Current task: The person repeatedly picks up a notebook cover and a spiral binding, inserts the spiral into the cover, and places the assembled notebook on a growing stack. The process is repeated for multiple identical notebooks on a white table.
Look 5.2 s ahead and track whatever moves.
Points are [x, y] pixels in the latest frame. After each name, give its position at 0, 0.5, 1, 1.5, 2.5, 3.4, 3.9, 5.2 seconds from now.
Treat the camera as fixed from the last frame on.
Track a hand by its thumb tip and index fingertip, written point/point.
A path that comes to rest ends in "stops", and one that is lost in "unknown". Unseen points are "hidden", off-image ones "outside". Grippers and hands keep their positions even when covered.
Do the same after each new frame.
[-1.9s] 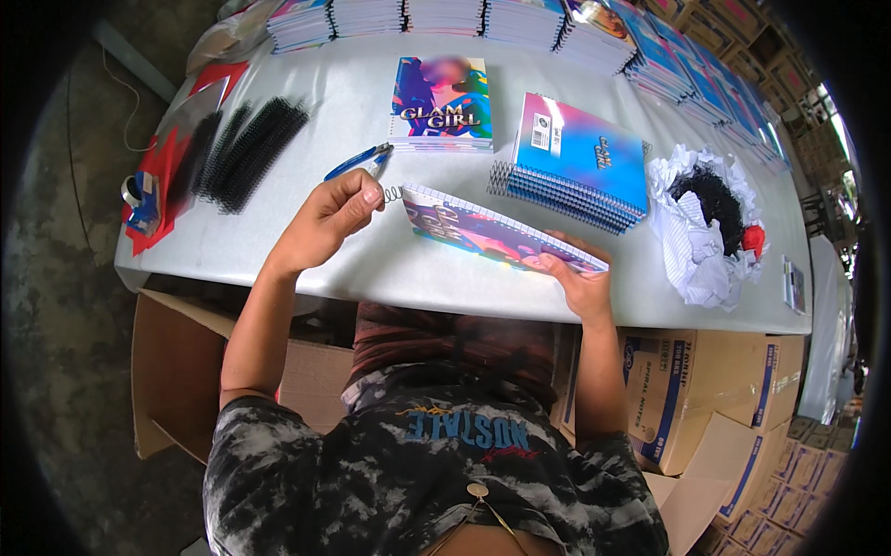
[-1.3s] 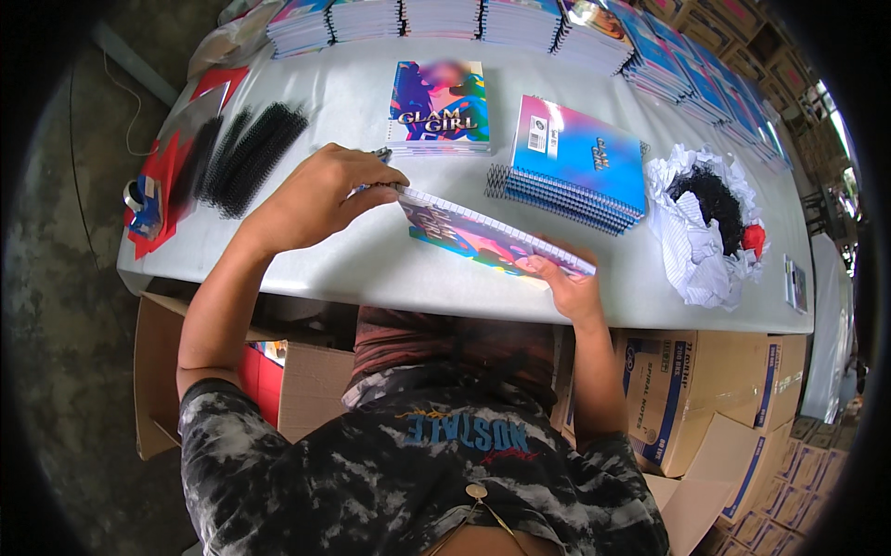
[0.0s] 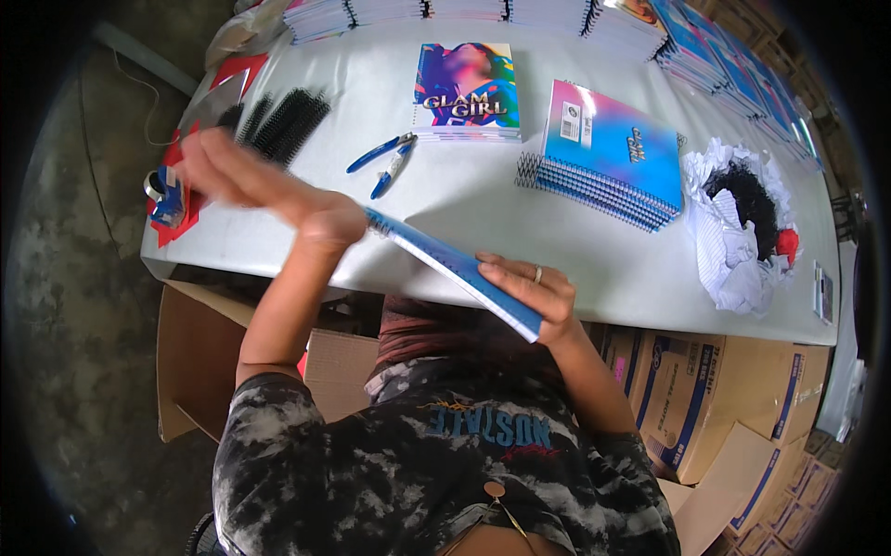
Glam Girl notebook: [452, 271] [466, 255] [460, 247] [442, 258] [517, 259] [620, 144] [609, 138] [612, 137]
Glam Girl notebook: [466, 86] [466, 86] [466, 86] [466, 86] [466, 86] [466, 86] [466, 86] [504, 213]
black spiral coil: [373, 221] [377, 198] [394, 195] [422, 222] [581, 217] [631, 107] [620, 101] [621, 97]
left hand: [380, 254]/[289, 170] [419, 304]/[363, 222] [462, 332]/[464, 250] [482, 323]/[459, 216] [504, 198]/[516, 184] [564, 116]/[544, 99] [516, 109]/[510, 90] [340, 148]/[329, 131]
right hand: [495, 289]/[492, 260] [491, 283]/[491, 252] [483, 272]/[483, 238] [474, 276]/[469, 235] [546, 216]/[554, 211] [694, 192]/[686, 174] [666, 180]/[680, 174] [544, 236]/[549, 218]

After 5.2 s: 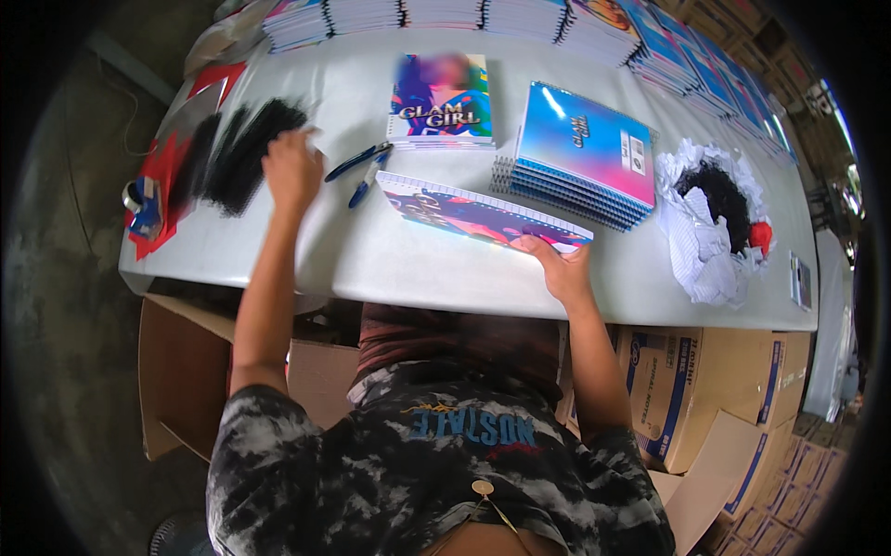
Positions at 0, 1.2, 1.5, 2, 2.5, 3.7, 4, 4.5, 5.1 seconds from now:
Glam Girl notebook: [480, 218] [485, 214] [482, 218] [478, 220] [453, 253] [434, 265] [439, 262] [443, 224] [439, 214]
black spiral coil: hidden [383, 160] [325, 219] [382, 167] [347, 194] [391, 241] [417, 244] [405, 186] [422, 194]
left hand: [318, 157]/[307, 140] [381, 148]/[379, 178] [386, 135]/[378, 164] [381, 184]/[387, 153] [407, 237]/[336, 144] [447, 316]/[434, 270] [466, 308]/[444, 233] [471, 345]/[482, 267] [491, 351]/[484, 273]
right hand: [520, 239]/[525, 221] [534, 232]/[531, 208] [528, 237]/[524, 213] [520, 239]/[516, 212] [498, 269]/[489, 245] [474, 280]/[466, 252] [473, 274]/[464, 247] [476, 260]/[475, 224] [462, 263]/[472, 212]

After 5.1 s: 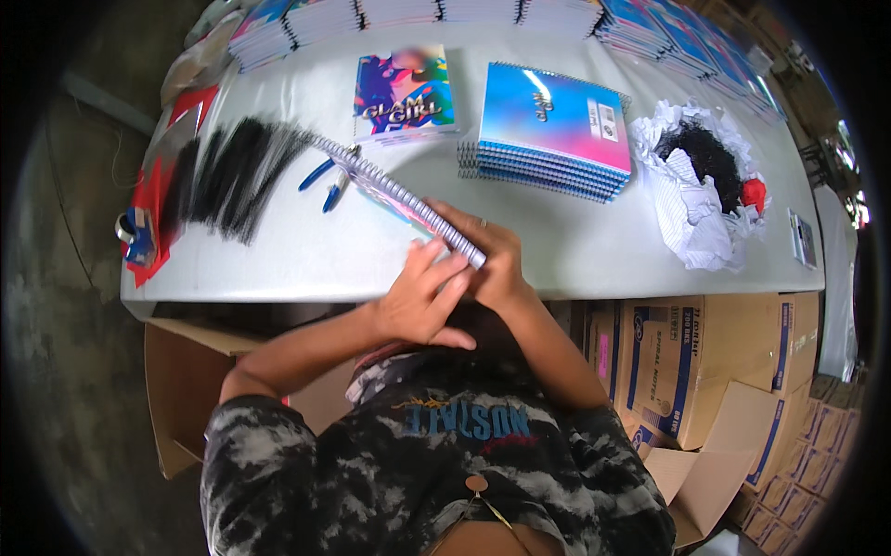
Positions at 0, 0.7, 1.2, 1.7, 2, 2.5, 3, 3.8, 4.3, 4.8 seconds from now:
Glam Girl notebook: [406, 206] [442, 267] [561, 98] [562, 115] stops
Glam Girl notebook: [404, 90] [404, 90] [404, 90] [404, 90] [404, 90] [399, 110] [454, 201] [447, 207] [447, 198] [444, 206]
black spiral coil: [390, 188] [506, 219] [595, 175] [560, 156] [557, 151] [548, 145] stops
black spiral coil: hidden hidden hidden hidden hidden hidden hidden hidden [343, 160] [284, 228]
left hand: [476, 338]/[453, 260] [433, 212]/[437, 200] [475, 75]/[420, 43] [505, 101]/[477, 95] [491, 101]/[471, 101] [360, 148]/[370, 125] [351, 216]/[354, 163] [260, 148]/[254, 152] [338, 163]/[346, 188] [335, 155]/[339, 161]
right hand: [434, 252]/[435, 200] [452, 218]/[455, 203] [671, 131]/[679, 120] [619, 163]/[629, 156] [617, 164]/[626, 160] [609, 178]/[635, 164] [516, 214]/[511, 190] [505, 228]/[497, 198] [502, 213]/[500, 185] [503, 216]/[499, 192]

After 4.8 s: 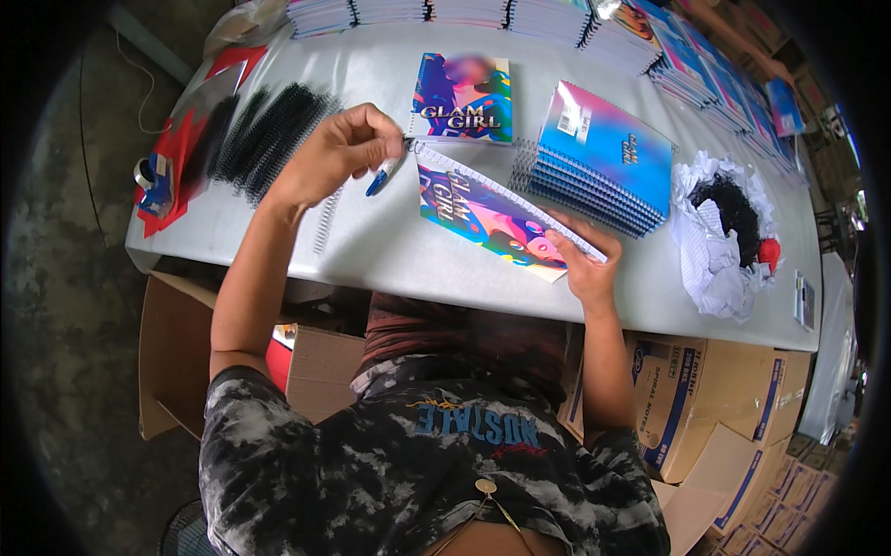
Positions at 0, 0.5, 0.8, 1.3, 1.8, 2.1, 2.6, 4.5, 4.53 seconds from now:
Glam Girl notebook: [498, 215] [493, 226] [490, 230] [481, 252] [469, 263] [469, 264] [470, 261] [497, 271] [499, 263]
black spiral coil: [331, 206] [403, 162] [409, 171] [364, 172] [405, 212] [323, 196] [393, 193] [574, 232] [574, 231]
left hand: [400, 142]/[401, 149] [392, 177]/[417, 134] [408, 182]/[415, 126] [440, 296]/[430, 214] [456, 299]/[444, 210] [467, 274]/[426, 182] [469, 290]/[437, 192] [500, 196]/[503, 191] [506, 195]/[509, 191]
right hand: [549, 235]/[549, 211] [540, 248]/[534, 225] [540, 256]/[530, 233] [514, 278]/[511, 253] [506, 279]/[506, 253] [499, 284]/[497, 259] [499, 273]/[492, 248] [537, 213]/[536, 214] [541, 213]/[540, 211]

